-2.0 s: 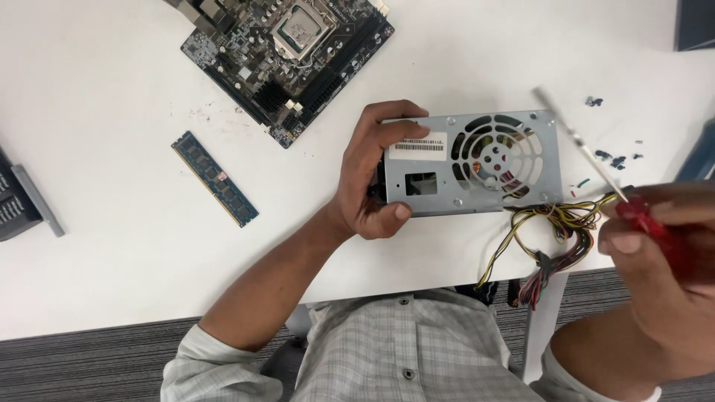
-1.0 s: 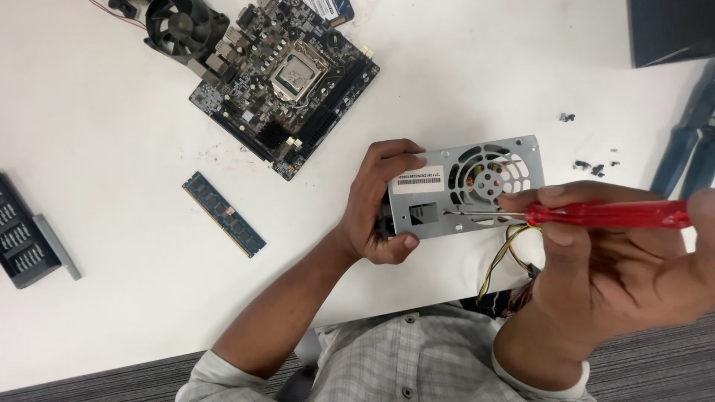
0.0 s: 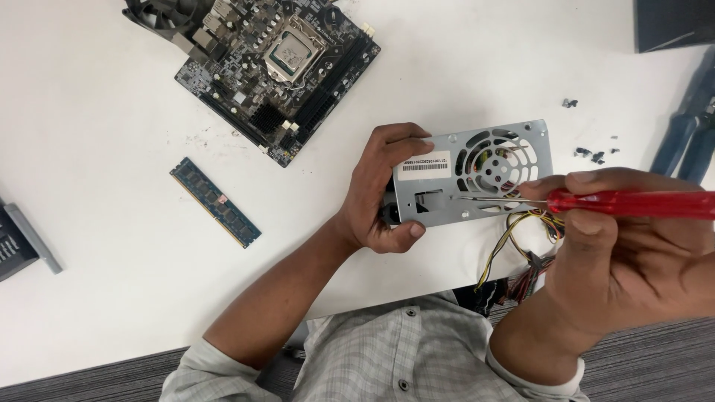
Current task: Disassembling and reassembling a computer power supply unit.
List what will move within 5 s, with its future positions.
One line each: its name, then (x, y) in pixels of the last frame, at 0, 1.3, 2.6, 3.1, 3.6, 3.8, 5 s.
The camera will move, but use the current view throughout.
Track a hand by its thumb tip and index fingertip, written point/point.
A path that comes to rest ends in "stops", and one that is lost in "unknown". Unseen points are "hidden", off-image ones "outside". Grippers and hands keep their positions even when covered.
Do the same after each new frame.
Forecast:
red-handled screwdriver: (572, 202) (568, 201) (601, 227) (604, 204) (603, 211) (604, 206) (565, 203)
grey metal power supply unit with wires: (474, 173) (471, 174) (466, 182) (460, 180) (459, 182) stops
black AC power socket: (391, 212) (391, 213) (424, 209) stops
left hand: (422, 223)/(426, 145) (427, 222)/(428, 142) (454, 237)/(427, 145) stops
right hand: (592, 196)/(613, 195) (501, 184)/(517, 182) (617, 183)/(632, 181) (654, 183)/(669, 182) (640, 184)/(653, 183) (620, 190)/(633, 189) (618, 189)/(643, 188)

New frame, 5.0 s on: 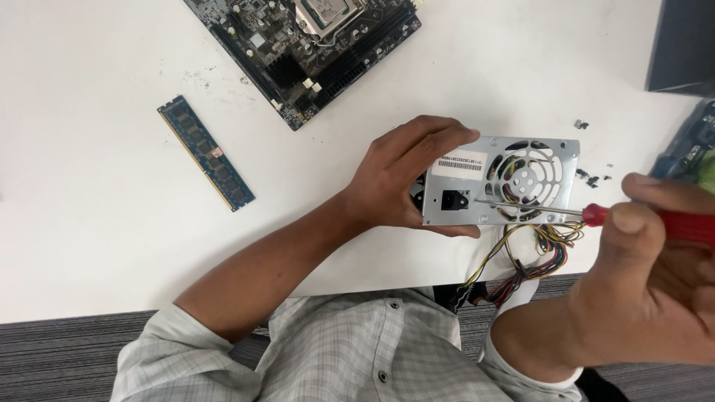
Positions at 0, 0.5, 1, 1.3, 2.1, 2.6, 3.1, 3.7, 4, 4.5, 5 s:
red-handled screwdriver: (595, 216) (577, 236) (602, 276) (584, 230) (579, 230) (569, 250) (572, 250) (603, 258) (574, 238) (548, 228) (526, 224)
grey metal power supply unit with wires: (499, 181) (500, 183) (501, 184) (500, 186) (509, 190) (509, 192) (507, 192) (506, 192) (505, 195) (505, 195) (508, 181)
left hand: (479, 232)/(472, 134) (479, 234)/(473, 136) (480, 233)/(474, 139) (479, 236)/(474, 141) (485, 242)/(482, 143) (485, 244)/(482, 146) stops
right hand: (662, 212)/(674, 213) (601, 231)/(619, 231) (580, 265)/(616, 248) (584, 240)/(610, 222) (622, 222)/(611, 221) (589, 290)/(582, 262) (585, 293)/(581, 242) (596, 307)/(563, 235) (565, 279)/(568, 227) (572, 243)/(595, 265) (596, 282)/(572, 250)

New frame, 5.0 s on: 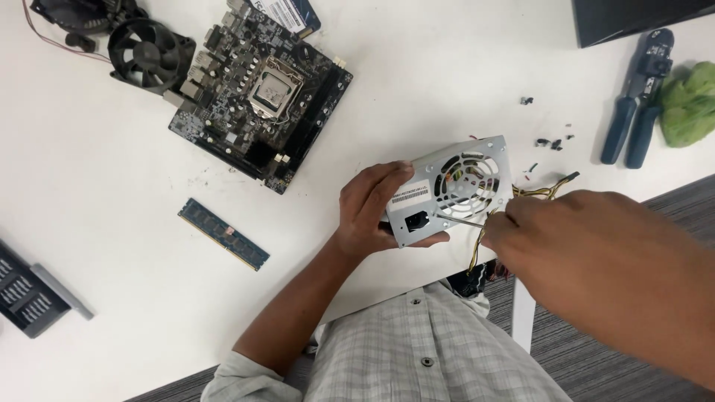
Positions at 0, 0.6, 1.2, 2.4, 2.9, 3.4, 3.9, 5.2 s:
red-handled screwdriver: (471, 224) (463, 228) (462, 233) (460, 236) (487, 241) (481, 242) (477, 242) (465, 240)
grey metal power supply unit with wires: (448, 191) (448, 197) (442, 198) (437, 201) (437, 203) stops
black AC power socket: (417, 221) (413, 225) (408, 225) (404, 227) (403, 229) stops
left hand: (449, 234)/(411, 169) (446, 241)/(411, 173) (444, 245)/(410, 174) (442, 247)/(407, 178) (443, 249)/(406, 175) (446, 252)/(407, 181) stops
right hand: (539, 265)/(517, 239) (538, 277)/(521, 244) (540, 270)/(549, 269) (518, 285)/(524, 268) (504, 259)/(510, 222) (526, 263)/(537, 246) (495, 258)/(517, 247) (503, 272)/(504, 245)

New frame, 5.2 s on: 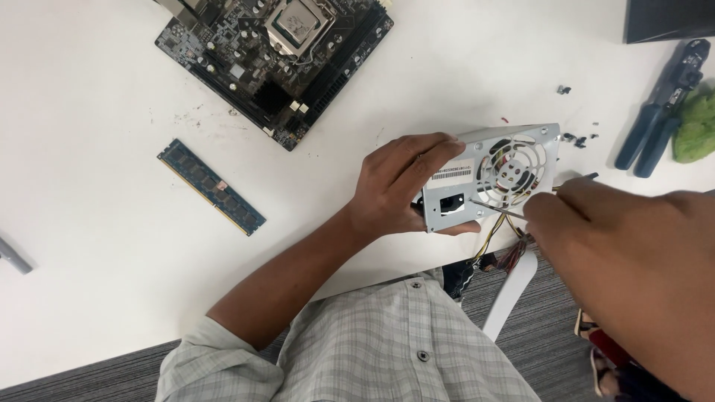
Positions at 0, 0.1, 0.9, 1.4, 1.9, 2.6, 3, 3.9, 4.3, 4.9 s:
red-handled screwdriver: (512, 214) (512, 216) (579, 233) (621, 208) (623, 221) (628, 248) (624, 242) (559, 237) (572, 225) (577, 246)
black AC power socket: (451, 203) (449, 203) (385, 214) stops
left hand: (481, 228)/(458, 146) (480, 227)/(457, 147) (437, 259)/(395, 237) (444, 239)/(469, 224) (442, 225)/(468, 201) (444, 230)/(470, 208) (444, 228)/(469, 209) (444, 228)/(470, 217) (440, 228)/(466, 218) (440, 228)/(464, 215)
right hand: (554, 250)/(557, 222) (544, 248)/(557, 225) (567, 246)/(571, 223) (627, 241)/(629, 216) unknown

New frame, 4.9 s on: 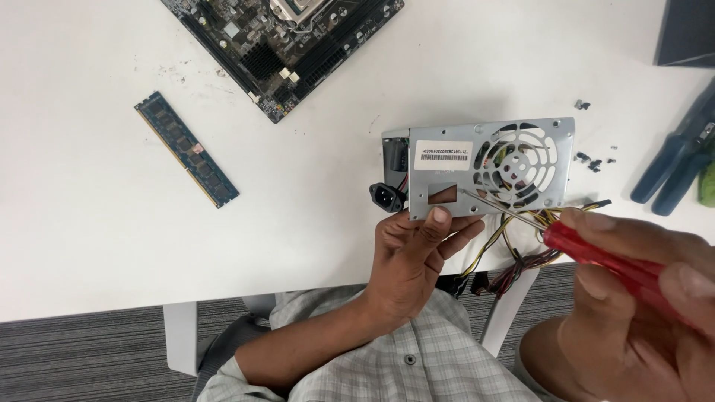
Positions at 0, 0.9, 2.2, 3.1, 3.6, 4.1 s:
red-handled screwdriver: (570, 242) (568, 240) (504, 210) (498, 209) (515, 223) hidden
left hand: (438, 213)/(462, 205) (438, 217)/(461, 207) (438, 219)/(468, 199) (436, 219)/(473, 202) (442, 222)/(463, 225) (439, 217)/(462, 222)
right hand: (649, 253)/(686, 238) (607, 258)/(638, 252) outside/(617, 259) (558, 277)/(639, 278) (609, 247)/(583, 232) unknown

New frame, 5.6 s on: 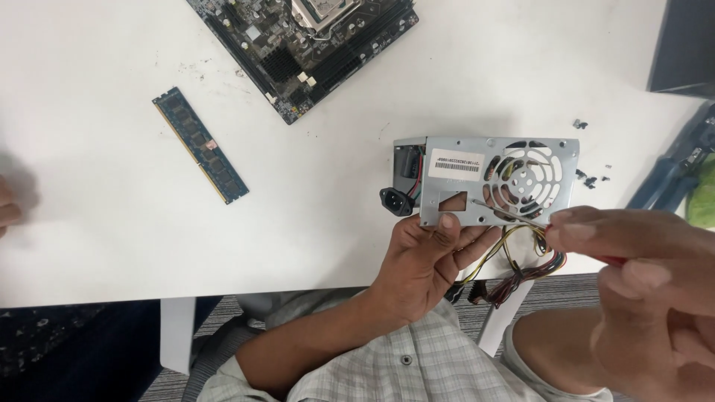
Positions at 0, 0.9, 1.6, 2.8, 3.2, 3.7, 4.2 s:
red-handled screwdriver: (555, 232) (606, 257) (594, 288) (529, 309) (510, 292) (516, 260) (613, 295)
grey metal power supply unit with wires: (498, 182) (504, 185) (512, 187) (516, 179) (508, 171) (523, 185) (521, 187)
left hand: (448, 220)/(479, 222) (465, 224)/(476, 212) (468, 228)/(481, 218) (477, 222)/(495, 212) (473, 217)/(490, 207) (484, 230)/(501, 220) (479, 230)/(495, 216)
right hand: (625, 261)/(634, 254) (627, 271)/(661, 253) (585, 310)/(604, 292) (522, 326)/(532, 316) (510, 306)/(520, 311) (511, 278)/(522, 284) (645, 311)/(686, 308)

